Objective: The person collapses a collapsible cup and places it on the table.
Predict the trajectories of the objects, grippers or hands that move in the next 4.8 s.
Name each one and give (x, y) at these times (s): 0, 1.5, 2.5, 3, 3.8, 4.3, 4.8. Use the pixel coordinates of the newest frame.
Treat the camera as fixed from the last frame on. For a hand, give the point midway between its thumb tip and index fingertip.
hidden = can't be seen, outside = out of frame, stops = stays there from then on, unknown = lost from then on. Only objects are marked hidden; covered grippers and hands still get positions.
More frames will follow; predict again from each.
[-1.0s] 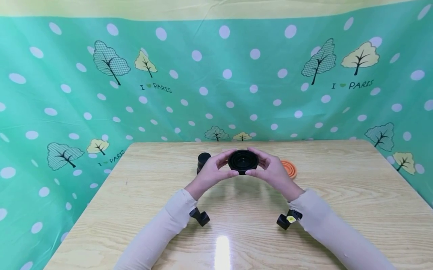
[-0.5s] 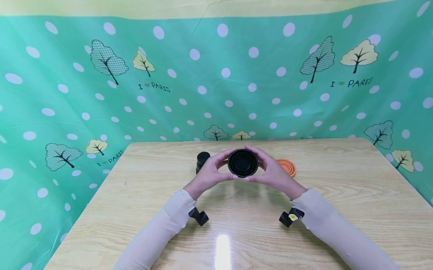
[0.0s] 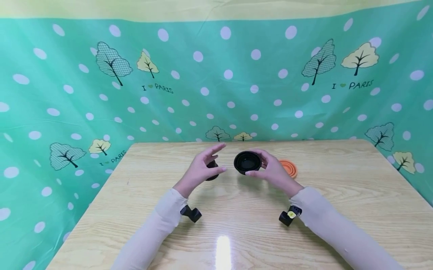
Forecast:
black collapsible cup: (248, 163) (245, 171) (246, 175) stops
black collapsible cup: (210, 170) (207, 166) (221, 165) (232, 169) (237, 170) (238, 170) (239, 180)
left hand: (223, 156) (207, 157) (222, 160) (234, 170) (240, 171) (232, 162) (236, 168)
right hand: (245, 162) (245, 171) (245, 163) (241, 164) (243, 167) (246, 166) (247, 172)

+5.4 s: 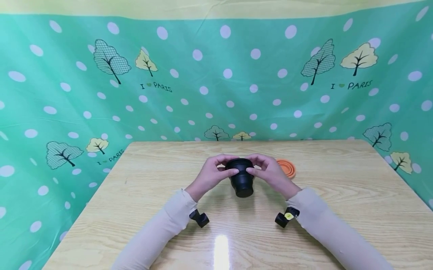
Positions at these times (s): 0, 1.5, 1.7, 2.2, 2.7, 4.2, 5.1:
black collapsible cup: (242, 177) (248, 162) (248, 163) (242, 167) (242, 175) (241, 174) (242, 164)
left hand: (237, 165) (235, 153) (237, 155) (233, 155) (238, 161) (238, 162) (233, 154)
right hand: (243, 165) (253, 153) (252, 154) (246, 158) (240, 167) (240, 165) (246, 157)

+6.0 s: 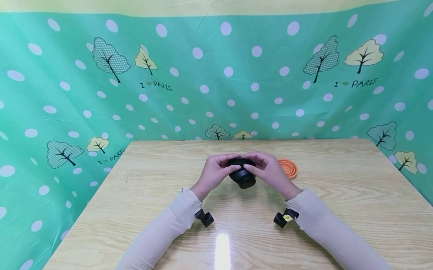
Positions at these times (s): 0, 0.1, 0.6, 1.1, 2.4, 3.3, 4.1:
right hand: (241, 162) (241, 163) (245, 158) (248, 155) (246, 158) (243, 160) (241, 162)

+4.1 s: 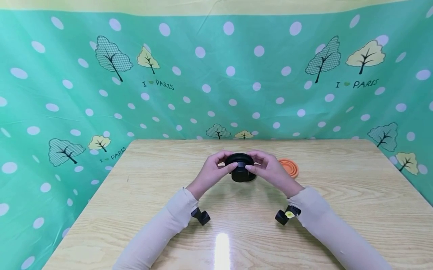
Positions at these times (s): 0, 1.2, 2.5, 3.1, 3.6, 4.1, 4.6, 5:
left hand: (235, 160) (235, 155) (234, 154) (236, 157) (234, 152) (235, 154) (236, 153) (237, 156)

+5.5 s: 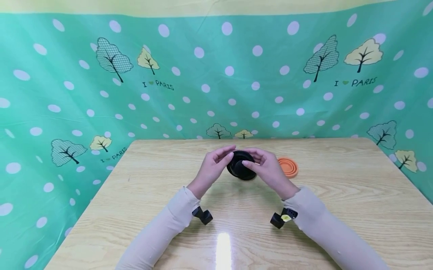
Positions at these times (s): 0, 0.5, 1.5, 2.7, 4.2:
left hand: (232, 150) (235, 153) (237, 157) (231, 153) (235, 160)

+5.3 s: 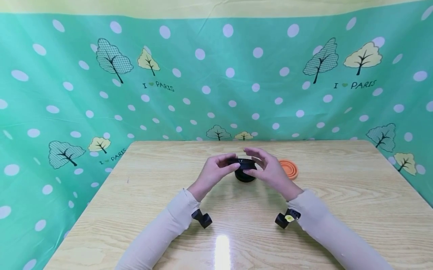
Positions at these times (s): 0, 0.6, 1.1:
black collapsible cup: (244, 164) (240, 163) (236, 167)
right hand: (243, 160) (240, 165) (236, 169)

